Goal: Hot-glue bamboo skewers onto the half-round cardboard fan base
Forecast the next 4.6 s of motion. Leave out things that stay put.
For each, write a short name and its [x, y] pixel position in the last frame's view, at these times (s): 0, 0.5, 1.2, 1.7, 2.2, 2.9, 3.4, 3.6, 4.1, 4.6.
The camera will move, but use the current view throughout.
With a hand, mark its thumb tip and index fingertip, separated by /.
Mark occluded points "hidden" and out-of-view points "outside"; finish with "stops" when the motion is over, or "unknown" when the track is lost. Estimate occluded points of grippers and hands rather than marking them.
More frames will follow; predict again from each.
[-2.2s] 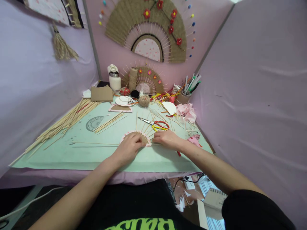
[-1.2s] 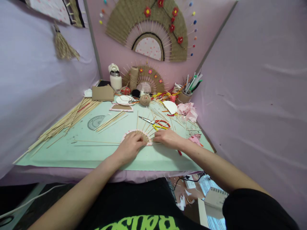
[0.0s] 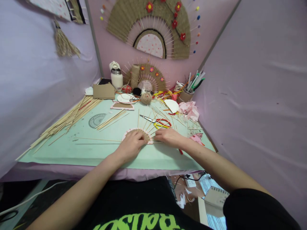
right hand: [158, 139]/[157, 141] [157, 139]/[157, 141] [157, 139]/[157, 141] [157, 139]/[158, 141] [157, 139]/[158, 141] [157, 139]/[157, 141] [157, 138]/[158, 142] [157, 139]/[158, 142] [157, 138]/[158, 141] [178, 122]/[170, 121]

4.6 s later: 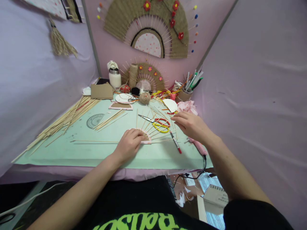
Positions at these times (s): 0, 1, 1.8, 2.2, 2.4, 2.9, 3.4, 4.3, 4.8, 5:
right hand: [176, 121]/[169, 121] [170, 129]/[164, 130] [158, 138]/[152, 140] stops

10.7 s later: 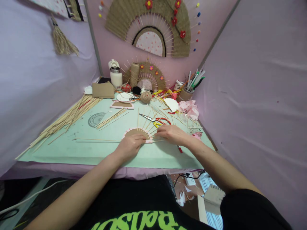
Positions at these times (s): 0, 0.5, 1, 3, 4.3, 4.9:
bunch of short bamboo skewers: [111, 119] [111, 119] [111, 119] [104, 97] [102, 116] [97, 115]
left hand: [141, 141]/[149, 142] [139, 140]/[147, 141] [139, 154]/[146, 156] [113, 104]/[114, 105] [113, 118]/[115, 123] [108, 119]/[112, 124]
right hand: [161, 134]/[155, 136] [203, 135]/[199, 131] [192, 140]/[199, 141] [181, 129]/[181, 126] [173, 142]/[172, 143] [166, 141]/[165, 141]

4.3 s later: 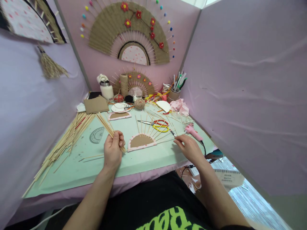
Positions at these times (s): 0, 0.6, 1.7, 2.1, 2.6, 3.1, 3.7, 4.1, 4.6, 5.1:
bunch of short bamboo skewers: [110, 131] [106, 131] [140, 122] [140, 123] [140, 124] [142, 124] [145, 126] [145, 125] [146, 128] [150, 129]
left hand: [120, 130]/[121, 135] [116, 132]/[119, 136] [136, 129]/[142, 127] [136, 132]/[141, 131] [136, 132]/[141, 132] [138, 132]/[143, 131] [141, 133]/[144, 134] [142, 134]/[146, 134] [143, 134]/[147, 134] [148, 135]/[150, 136]
right hand: [175, 139]/[174, 141] [169, 140]/[168, 140] [152, 138]/[145, 130] [148, 139]/[142, 132] [147, 139]/[142, 134] [150, 138]/[145, 133] [151, 139]/[146, 134] [152, 139]/[148, 134] [153, 139]/[149, 135] [159, 141]/[155, 136]

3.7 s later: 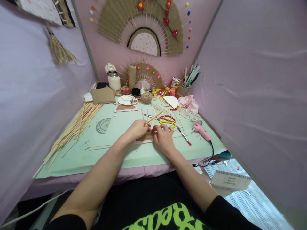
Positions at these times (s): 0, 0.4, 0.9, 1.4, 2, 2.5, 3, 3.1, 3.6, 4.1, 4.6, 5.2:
bunch of short bamboo skewers: [151, 119] [152, 119] [153, 121] [157, 123] [163, 129] [162, 128] [163, 129] [163, 130] [163, 130] [152, 115] [141, 110] [142, 113]
left hand: [147, 127]/[150, 128] [147, 127]/[151, 128] [149, 128]/[152, 129] [154, 129]/[156, 131] [156, 132]/[156, 135] [156, 132]/[156, 134] [157, 132]/[157, 134] [157, 133]/[157, 135] [157, 133]/[157, 135] [146, 123]/[151, 122] [138, 117]/[141, 115] [139, 119]/[141, 118]
right hand: [156, 133]/[152, 128] [158, 133]/[154, 128] [158, 134]/[154, 130] [165, 136]/[161, 131] [164, 139]/[160, 134] [164, 139]/[159, 134] [166, 139]/[161, 135] [166, 140]/[161, 135] [165, 139]/[161, 136] [168, 137]/[165, 133] [172, 130]/[171, 131] [191, 125]/[191, 127]

